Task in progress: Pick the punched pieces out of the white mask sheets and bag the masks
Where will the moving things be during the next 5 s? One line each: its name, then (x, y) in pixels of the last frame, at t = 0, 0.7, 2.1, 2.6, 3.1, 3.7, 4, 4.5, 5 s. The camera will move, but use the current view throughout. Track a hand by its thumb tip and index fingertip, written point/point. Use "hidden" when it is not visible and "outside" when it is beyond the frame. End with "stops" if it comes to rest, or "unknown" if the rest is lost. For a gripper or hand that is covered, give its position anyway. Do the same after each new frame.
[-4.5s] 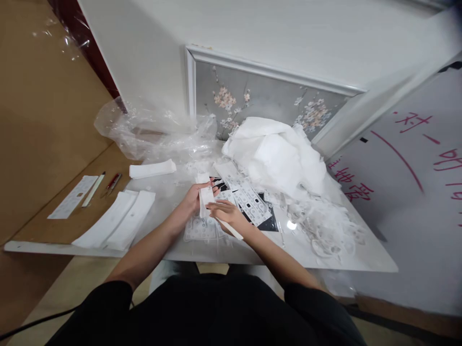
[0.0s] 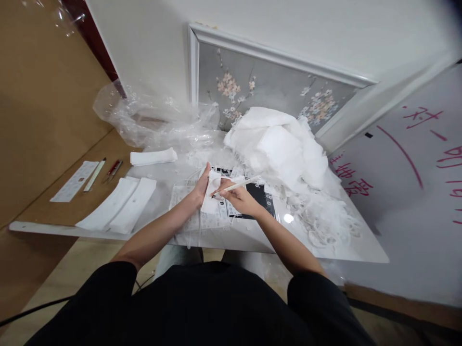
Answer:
white pen-shaped picking tool: (230, 188) (225, 225) (262, 200) (257, 175) (243, 164) (261, 177) (256, 178) (254, 180) (249, 184)
stack of white mask pieces: (212, 193) (211, 190) (212, 188) (219, 193) (212, 190) (218, 186) (217, 189) stops
punched white mask sheet: (232, 189) (232, 189) (231, 205) (234, 202) (232, 196) (235, 196) (234, 199) (232, 204) (231, 207)
left hand: (210, 162)/(230, 181) (212, 166)/(219, 171) (226, 182)/(223, 178) (232, 196)/(231, 187) (226, 186)/(223, 182) (233, 187)/(227, 185) (230, 192)/(228, 189) (231, 192)/(228, 192) (228, 191)/(225, 192)
right hand: (220, 192)/(215, 196) (211, 215)/(205, 218) (255, 201)/(255, 205) (243, 175)/(241, 177) (236, 165)/(235, 166) (249, 176)/(246, 178) (245, 181)/(243, 184) (242, 183)/(239, 186) (238, 186)/(235, 187)

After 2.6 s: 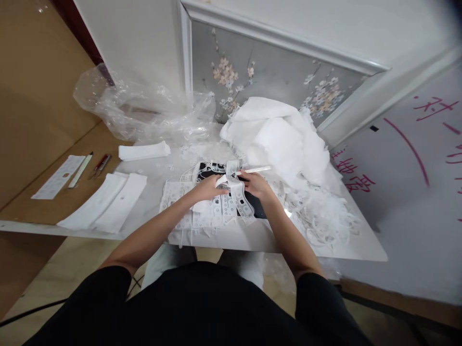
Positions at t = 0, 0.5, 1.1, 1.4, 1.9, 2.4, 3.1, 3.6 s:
white pen-shaped picking tool: (254, 170) (240, 159) (258, 172) (252, 174) (251, 176) (246, 180) (275, 179) hidden
stack of white mask pieces: (214, 189) (206, 186) (213, 182) (211, 185) (213, 188) (212, 188) (209, 187) (206, 180)
left hand: (227, 192)/(226, 183) (221, 182)/(218, 177) (228, 183)/(223, 181) (225, 188)/(223, 185) (226, 188)/(223, 188) (224, 187)/(220, 188) (223, 186)/(218, 186) (223, 170)/(218, 174)
right hand: (239, 171)/(238, 172) (231, 160)/(230, 160) (246, 172)/(242, 173) (241, 177)/(239, 180) (237, 179)/(235, 182) (234, 182)/(231, 183) (267, 168)/(262, 166) unknown

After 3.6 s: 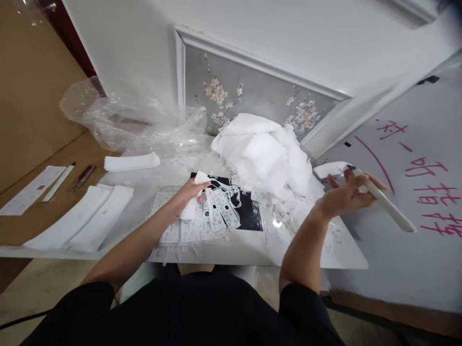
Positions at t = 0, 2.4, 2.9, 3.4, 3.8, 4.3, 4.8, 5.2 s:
white pen-shaped picking tool: hidden (287, 186) (206, 200) (198, 206) (192, 213) (239, 165) (259, 123) (276, 115)
stack of white mask pieces: (196, 192) (177, 182) (161, 212) (160, 213) (159, 213) (157, 214) (156, 210) (193, 178)
punched white mask sheet: (209, 213) (218, 201) (218, 201) (218, 201) (215, 202) (215, 202) (229, 196) (220, 199)
single white mask piece: hidden (197, 194) (197, 194) (197, 194) (196, 194) (216, 175) (234, 151) (221, 141)
left hand: (212, 182)/(208, 186) (190, 183)/(185, 179) (176, 211)/(174, 205) unknown

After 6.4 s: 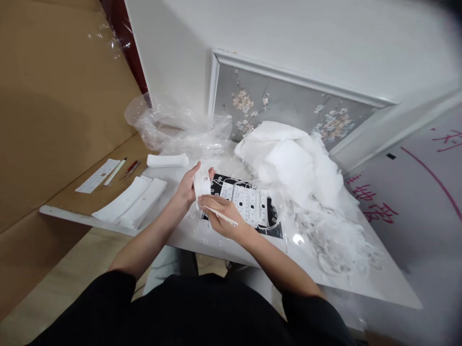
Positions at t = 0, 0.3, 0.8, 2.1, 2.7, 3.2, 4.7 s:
white pen-shaped picking tool: (221, 215) (234, 211) (240, 209) (236, 227) (242, 229) (353, 171) (249, 216)
stack of white mask pieces: (202, 187) (205, 194) (194, 198) (207, 210) (210, 211) (192, 212) (204, 212)
single white mask piece: hidden hidden (227, 198) (227, 198) (228, 197) (310, 183) hidden
left hand: (201, 163)/(210, 166) (207, 169)/(208, 171) (212, 196)/(209, 192) (215, 211)/(213, 204) (219, 211)/(219, 201) (200, 207)/(199, 204) (214, 209)/(216, 199)
right hand: (204, 209)/(197, 209) (219, 211)/(212, 208) (228, 211)/(223, 211) (224, 219)/(218, 217) (227, 218)/(221, 215) (340, 160)/(330, 158) (235, 213)/(230, 213)

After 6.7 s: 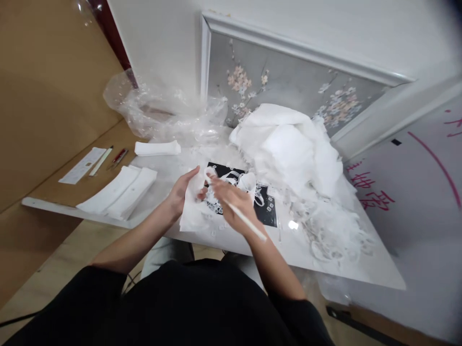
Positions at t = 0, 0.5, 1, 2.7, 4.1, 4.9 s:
white pen-shaped picking tool: (240, 215) (238, 238) (240, 252) (224, 199) (345, 165) (289, 208)
stack of white mask pieces: (193, 200) (197, 191) (203, 196) hidden (186, 190) (195, 194)
right hand: (223, 193)/(211, 190) (213, 221)/(204, 216) (216, 230)/(209, 220) (210, 198)/(208, 198) (319, 147)/(310, 141) (247, 203)/(237, 200)

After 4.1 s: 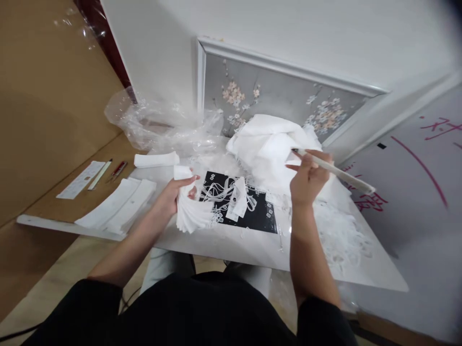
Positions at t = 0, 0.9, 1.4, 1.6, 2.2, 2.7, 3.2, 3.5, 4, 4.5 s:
white pen-shaped picking tool: (336, 171) (288, 214) (249, 242) (250, 245) (253, 213) (261, 220) (254, 234) (241, 237) (267, 209) (354, 175)
stack of white mask pieces: (187, 200) (197, 204) (203, 207) (206, 209) (200, 221) (210, 218) (206, 213) (204, 214) (203, 215) (198, 202)
single white mask piece: (237, 199) (237, 199) (237, 199) (237, 199) (237, 199) (239, 201) (237, 201) (236, 199) (245, 193) (343, 166)
right hand: (311, 156)/(303, 150) (248, 211)/(238, 209) (222, 243)/(211, 242) (219, 246)/(207, 246) (237, 212)/(233, 213) (246, 215)/(243, 211) (244, 212)/(240, 212) (226, 230)/(227, 221) (263, 193)/(263, 196) (360, 162)/(367, 169)

